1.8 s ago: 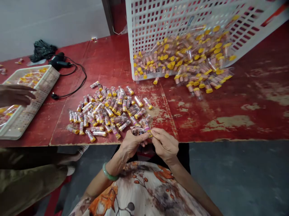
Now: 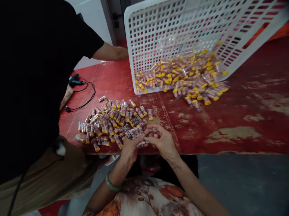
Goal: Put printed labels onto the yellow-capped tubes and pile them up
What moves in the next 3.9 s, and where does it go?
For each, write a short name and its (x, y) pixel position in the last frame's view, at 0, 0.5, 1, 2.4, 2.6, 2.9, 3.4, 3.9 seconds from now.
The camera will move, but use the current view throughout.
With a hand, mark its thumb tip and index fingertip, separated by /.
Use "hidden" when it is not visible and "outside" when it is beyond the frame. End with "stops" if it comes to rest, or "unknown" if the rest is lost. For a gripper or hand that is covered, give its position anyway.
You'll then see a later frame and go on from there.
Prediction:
stack of printed labels: (135, 134) (134, 138) (135, 138) hidden (127, 146) (133, 144) (137, 143) (133, 139)
yellow-capped tube: (153, 131) (153, 139) (159, 153) hidden (134, 153) (142, 146) (146, 144) (140, 139)
right hand: (145, 138)/(148, 128) (149, 137)/(147, 128) (155, 151)/(155, 149) unknown

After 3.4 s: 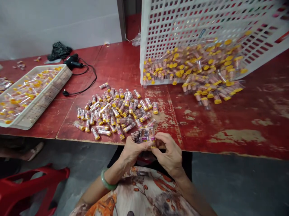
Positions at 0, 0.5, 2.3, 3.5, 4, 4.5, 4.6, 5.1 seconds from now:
stack of printed labels: (141, 136) (137, 131) (122, 129) (128, 131) (129, 132) stops
yellow-capped tube: (152, 139) (146, 133) hidden hidden hidden hidden hidden hidden
yellow-capped tube: hidden hidden hidden (153, 145) (153, 147) (153, 144) (151, 143) (143, 137)
left hand: (154, 143)/(152, 136) (147, 136)/(146, 128) (129, 130)/(127, 125) (138, 129)/(136, 126) (138, 130)/(137, 130) (140, 130)/(139, 133) (142, 131)/(139, 132) (144, 135)/(142, 130)
right hand: (154, 144)/(154, 138) (146, 139)/(144, 122) unknown

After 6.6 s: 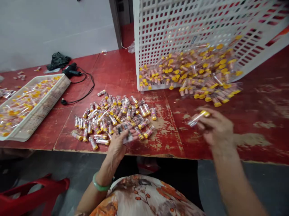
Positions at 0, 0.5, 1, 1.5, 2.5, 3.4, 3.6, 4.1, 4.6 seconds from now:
stack of printed labels: (124, 131) (138, 137) (137, 137) (139, 139) (139, 142) (141, 144) (141, 143) (125, 118) (123, 128)
yellow-capped tube: (176, 137) (153, 156) (163, 153) (169, 165) (155, 162) (151, 146) (150, 143) hidden hidden
left hand: (130, 128)/(130, 128) (148, 141)/(144, 137) (146, 139)/(141, 131) (149, 140)/(144, 137) (148, 143)/(145, 138) (154, 149)/(150, 143) (153, 147)/(149, 141) (133, 120)/(130, 124) (127, 123)/(126, 123)

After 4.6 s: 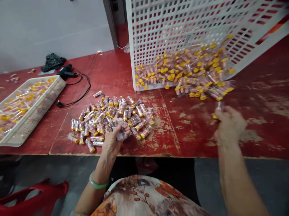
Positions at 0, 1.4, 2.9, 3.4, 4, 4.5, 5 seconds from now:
stack of printed labels: (119, 130) (141, 144) (141, 144) (131, 129) (125, 125) (150, 139) (142, 138)
yellow-capped tube: hidden (171, 166) (150, 149) (147, 135) hidden hidden hidden
yellow-capped tube: hidden hidden hidden hidden (202, 89) (170, 140) (168, 147)
left hand: (123, 124)/(122, 124) (149, 140)/(149, 138) (153, 148)/(150, 143) (142, 132)/(140, 132) (124, 120)/(125, 121) (155, 139)/(152, 137) (149, 139)/(145, 132)

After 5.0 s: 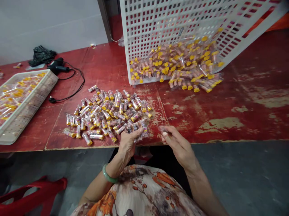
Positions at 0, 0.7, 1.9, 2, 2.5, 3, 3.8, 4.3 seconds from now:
stack of printed labels: (137, 128) (141, 132) (140, 132) (140, 131) (140, 131) (105, 108) (140, 128) (141, 132)
yellow-capped tube: (161, 134) (159, 144) (148, 130) (148, 130) (145, 125) hidden hidden hidden
yellow-capped tube: hidden hidden hidden hidden hidden (198, 84) (156, 138) (156, 142)
left hand: (144, 128)/(140, 122) (148, 129)/(145, 127) (150, 133)/(147, 131) (150, 132)/(147, 130) (147, 126)/(143, 126) (112, 100)/(115, 103) (149, 130)/(145, 127) (150, 131)/(147, 131)

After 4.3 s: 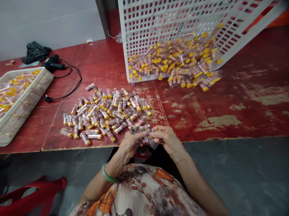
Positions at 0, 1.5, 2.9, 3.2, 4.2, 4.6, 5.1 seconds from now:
stack of printed labels: (140, 131) (136, 130) (112, 115) (134, 126) (137, 127) (137, 128) (138, 130)
yellow-capped tube: (155, 142) (146, 136) hidden hidden hidden hidden hidden
yellow-capped tube: hidden hidden (191, 81) (195, 96) (175, 129) (164, 145) (159, 145)
left hand: (149, 131)/(146, 131) (144, 131)/(143, 132) (119, 112)/(120, 112) (143, 124)/(141, 124) (145, 128)/(141, 124) (145, 128)/(141, 124) (146, 128)/(145, 129)
right hand: (150, 132)/(152, 134) (151, 143)/(146, 135) (186, 84)/(186, 82) (197, 94)/(191, 98) unknown

